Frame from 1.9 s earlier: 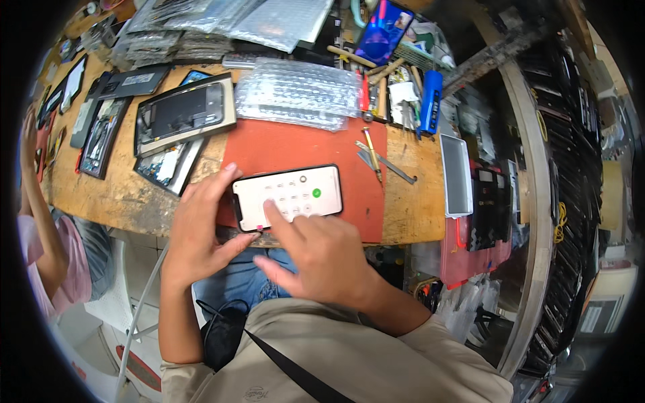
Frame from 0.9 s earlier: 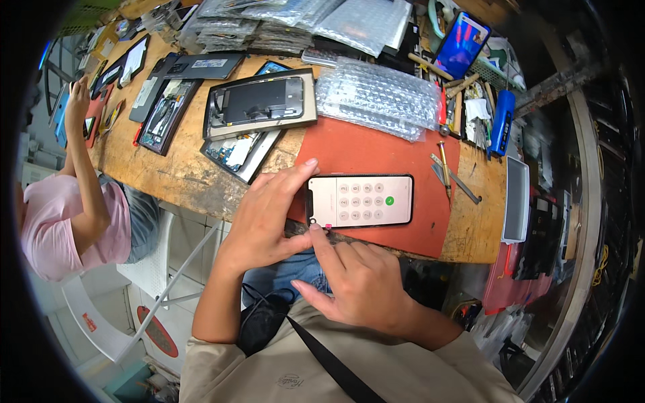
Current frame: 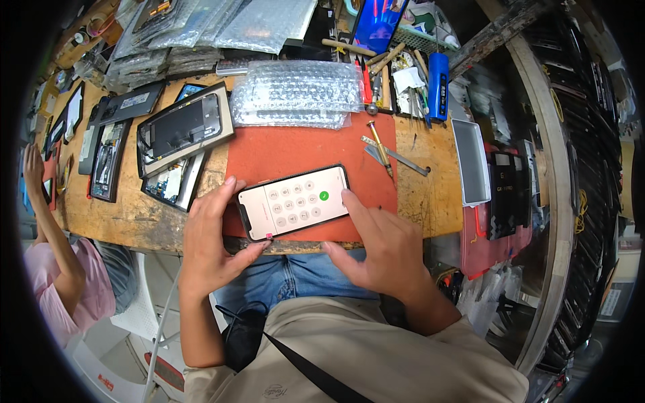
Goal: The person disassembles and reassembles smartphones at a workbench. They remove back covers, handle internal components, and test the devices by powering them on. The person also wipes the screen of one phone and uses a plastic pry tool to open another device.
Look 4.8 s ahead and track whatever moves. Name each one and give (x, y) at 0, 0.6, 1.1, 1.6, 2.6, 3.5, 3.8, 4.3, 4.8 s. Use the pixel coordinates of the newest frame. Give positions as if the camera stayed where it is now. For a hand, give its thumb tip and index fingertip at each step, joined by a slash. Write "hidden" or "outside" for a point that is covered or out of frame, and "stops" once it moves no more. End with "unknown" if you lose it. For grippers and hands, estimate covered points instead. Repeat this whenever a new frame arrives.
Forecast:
black phone display panel: (294, 201) (293, 200) (296, 202) (293, 203) (293, 182) (281, 165) (281, 165) (269, 167) (264, 160)
left hand: (261, 244)/(231, 177) (261, 245)/(232, 177) (268, 241)/(250, 169) (266, 234)/(277, 156) (247, 206)/(259, 165) (235, 184)/(237, 154) (239, 181)/(242, 159) (222, 180)/(223, 169) (220, 174)/(217, 162)
right hand: (331, 246)/(348, 193) (291, 239)/(304, 184) (409, 197)/(420, 175) (375, 185)/(379, 172) (371, 191)/(374, 175) (367, 195)/(373, 178) (367, 195)/(372, 178) (367, 196)/(371, 179) (344, 199)/(349, 191)

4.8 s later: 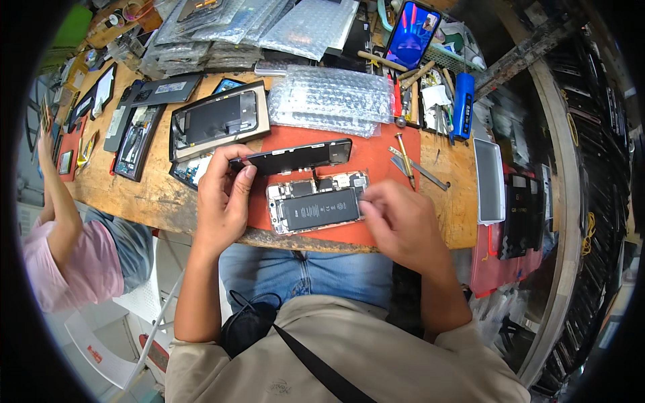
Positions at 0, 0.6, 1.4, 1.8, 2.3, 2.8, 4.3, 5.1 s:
black phone display panel: (295, 158) (296, 163) (297, 159) (291, 161) (292, 160) (291, 160) (279, 145) (435, 122)
left hand: (251, 166)/(250, 155) (254, 169)/(254, 157) (256, 171)/(256, 154) (263, 172)/(265, 146) (266, 175)/(264, 145) (265, 174)/(264, 147) (232, 149)/(231, 114) (326, 132)/(346, 71)
right hand: (367, 204)/(373, 196) (341, 200)/(346, 198) (341, 198)/(341, 182) (355, 185)/(358, 181) (349, 194)/(344, 186) (344, 188)/(347, 178) (359, 163)/(362, 145) (430, 148)/(427, 136)

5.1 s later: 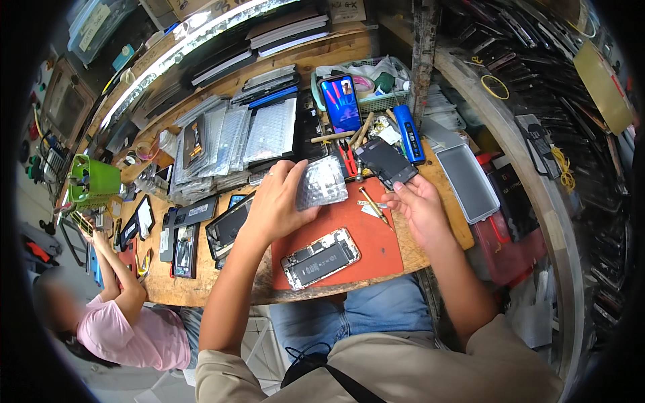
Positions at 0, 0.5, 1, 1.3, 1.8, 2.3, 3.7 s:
bubble wrap pouch: (310, 185) (316, 219) (334, 231) (335, 237) (339, 232) (307, 195) (289, 196)
phone display panel with silver backplate: hidden hidden hidden hidden (350, 230) (419, 185) (308, 246)
left hand: (312, 209)/(304, 162) (317, 245)/(308, 198) (327, 255)/(329, 206) (330, 259)/(335, 213) (330, 259)/(333, 208) (306, 220)/(306, 175) (321, 281)/(316, 270)
right hand: (396, 184)/(393, 175) (402, 213)/(405, 188) (373, 235)/(371, 228) (370, 239)/(370, 229) (372, 220)/(376, 225) (454, 196)/(449, 180) (342, 247)/(335, 236)

